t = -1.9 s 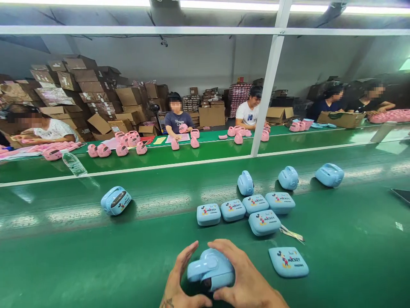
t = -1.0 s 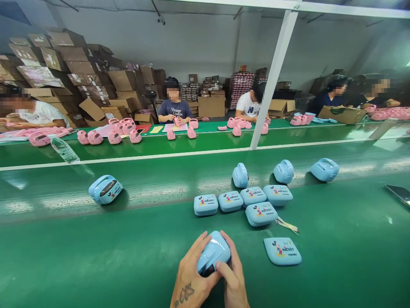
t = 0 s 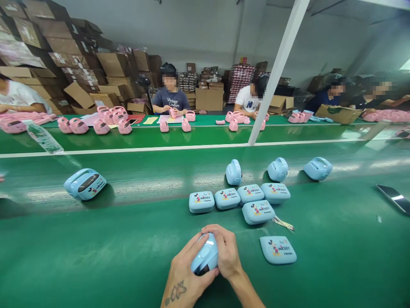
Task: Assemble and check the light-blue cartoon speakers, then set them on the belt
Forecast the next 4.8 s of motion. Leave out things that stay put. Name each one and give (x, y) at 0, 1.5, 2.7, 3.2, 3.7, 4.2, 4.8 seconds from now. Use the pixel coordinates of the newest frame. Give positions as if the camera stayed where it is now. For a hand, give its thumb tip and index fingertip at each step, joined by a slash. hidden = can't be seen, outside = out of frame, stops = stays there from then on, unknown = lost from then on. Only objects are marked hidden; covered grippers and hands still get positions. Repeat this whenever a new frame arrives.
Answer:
light-blue speaker with handle: (205, 254) (208, 259) (207, 250) (208, 245) (207, 245) (211, 246) (211, 261)
left hand: (208, 269)/(208, 235) (209, 276)/(209, 240) (209, 271)/(195, 233) (190, 240)/(203, 229) (187, 234)/(201, 231) (214, 261)/(200, 229) (212, 233)/(211, 234)
right hand: (215, 228)/(201, 234) (222, 257)/(211, 236) (230, 226)/(212, 232) (229, 225)/(209, 227) (229, 230)/(210, 229) (231, 223)/(213, 233) (224, 253)/(232, 277)

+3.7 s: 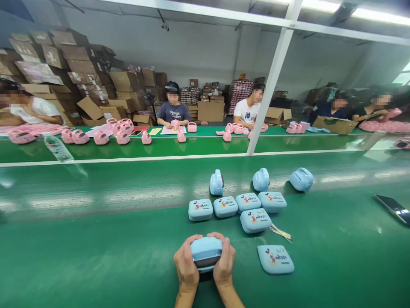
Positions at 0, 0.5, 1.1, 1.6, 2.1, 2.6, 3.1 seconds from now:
light-blue speaker with handle: (206, 253) (210, 254) (209, 270) (213, 281) (218, 268) (209, 275) (198, 275)
left hand: (186, 241)/(200, 239) (212, 270)/(199, 237) (210, 241)/(210, 243) unknown
right hand: (227, 238)/(209, 238) (229, 231)/(211, 241) (222, 261)/(230, 288) (193, 252)/(187, 252) (187, 261)/(187, 259) (237, 251)/(238, 241) (211, 300)/(207, 251)

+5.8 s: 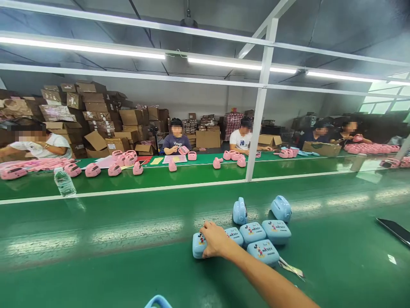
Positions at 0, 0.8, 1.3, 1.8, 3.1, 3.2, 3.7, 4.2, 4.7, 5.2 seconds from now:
light-blue speaker with handle: hidden outside (199, 298) (198, 307) outside outside outside (196, 288) (201, 294) (202, 291)
light-blue Mickey speaker cover: (204, 241) outside (208, 299) outside outside outside outside (202, 299) outside outside
right hand: (206, 261)/(202, 238) outside/(182, 301) outside/(201, 275) outside/(212, 271) outside/(201, 282) outside/(201, 282) outside/(198, 283) (212, 300)/(201, 274) outside/(205, 270) (228, 274)/(211, 264)

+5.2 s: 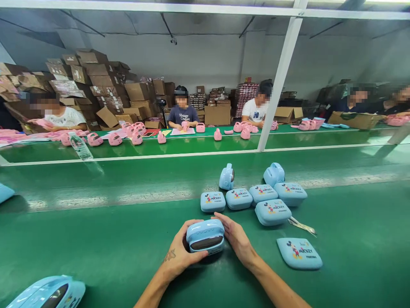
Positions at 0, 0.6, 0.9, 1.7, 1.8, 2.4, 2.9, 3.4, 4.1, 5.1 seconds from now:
light-blue speaker with handle: (206, 237) (211, 241) (213, 239) (210, 235) (213, 235) (201, 247) (210, 243) (209, 243) (209, 243) (207, 239)
light-blue Mickey speaker cover: (208, 252) hidden hidden hidden hidden (208, 258) hidden hidden hidden (216, 254)
left hand: (208, 256)/(201, 227) (211, 263)/(209, 227) (214, 254)/(213, 228) (217, 250)/(217, 227) (218, 253)/(218, 228) (192, 238)/(199, 230) (216, 269)/(201, 221) (217, 272)/(211, 230) (217, 276)/(211, 230) (211, 259)/(205, 228)
right hand: (230, 224)/(214, 216) (212, 264)/(210, 219) (219, 250)/(217, 216) (220, 242)/(217, 219) (220, 234)/(214, 218) (216, 225)/(205, 226) (233, 217)/(213, 224) (228, 219)/(212, 228) (235, 216)/(216, 226) (229, 219)/(210, 222)

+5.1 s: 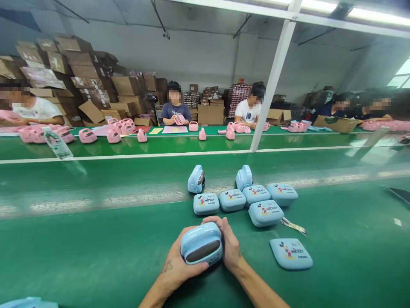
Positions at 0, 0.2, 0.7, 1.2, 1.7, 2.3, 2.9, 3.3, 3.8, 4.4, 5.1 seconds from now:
light-blue speaker with handle: (202, 245) (195, 245) (202, 236) (213, 247) (207, 250) (156, 223) (125, 180) stops
light-blue speaker with handle: (196, 180) (196, 180) (196, 180) (196, 180) (196, 180) (196, 180) (196, 180) (175, 179) (169, 209) (187, 231) (198, 242)
light-blue Mickey speaker cover: (210, 258) (199, 259) (202, 250) hidden hidden (175, 228) hidden hidden hidden (128, 185) (128, 185)
light-blue Mickey speaker cover: (206, 202) (206, 202) (206, 202) (206, 202) (206, 202) (206, 202) (201, 205) (210, 216) (222, 225) (219, 229) (213, 242)
left hand: (205, 265)/(198, 231) (184, 256)/(189, 225) (187, 249)/(183, 223) (213, 267)/(197, 238) (214, 281)/(208, 243) (175, 219)/(166, 210) (142, 187)/(120, 183) (183, 186)/(175, 177) (130, 209)/(143, 198) (167, 220)/(175, 214) (191, 240)/(192, 218)
right hand: (224, 221)/(204, 224) (213, 258)/(202, 220) (208, 257)/(205, 215) (233, 218)/(208, 224) (228, 223)/(209, 237) (220, 223)/(217, 220) (209, 215)/(199, 199) (211, 221)/(202, 206) (230, 216)/(206, 219) (220, 234)/(213, 213) (197, 271)/(205, 220)

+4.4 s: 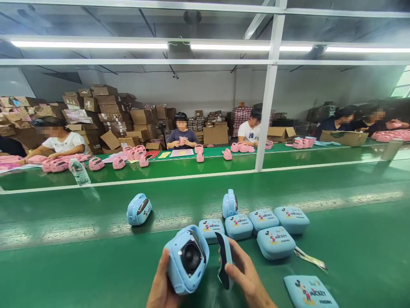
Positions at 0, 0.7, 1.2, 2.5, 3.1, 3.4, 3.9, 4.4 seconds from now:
light-blue speaker with handle: (186, 259) (201, 274) (203, 277) (205, 281) (202, 283) (200, 284) (204, 274) (211, 268)
light-blue Mickey speaker cover: (224, 260) (219, 276) (213, 277) (218, 286) (218, 287) (216, 288) (209, 277) (213, 286)
left hand: (173, 248)/(181, 242) (196, 273)/(198, 246) (198, 272)/(199, 247) (204, 273)/(201, 250) (210, 278)/(200, 253) (207, 275)/(198, 254) (196, 267)/(192, 248) (210, 293)/(205, 250)
right hand: (227, 266)/(219, 241) outside/(212, 249) (212, 307)/(211, 250) outside/(205, 260) outside/(208, 263) outside/(206, 264) outside/(215, 240) (218, 295)/(216, 248)

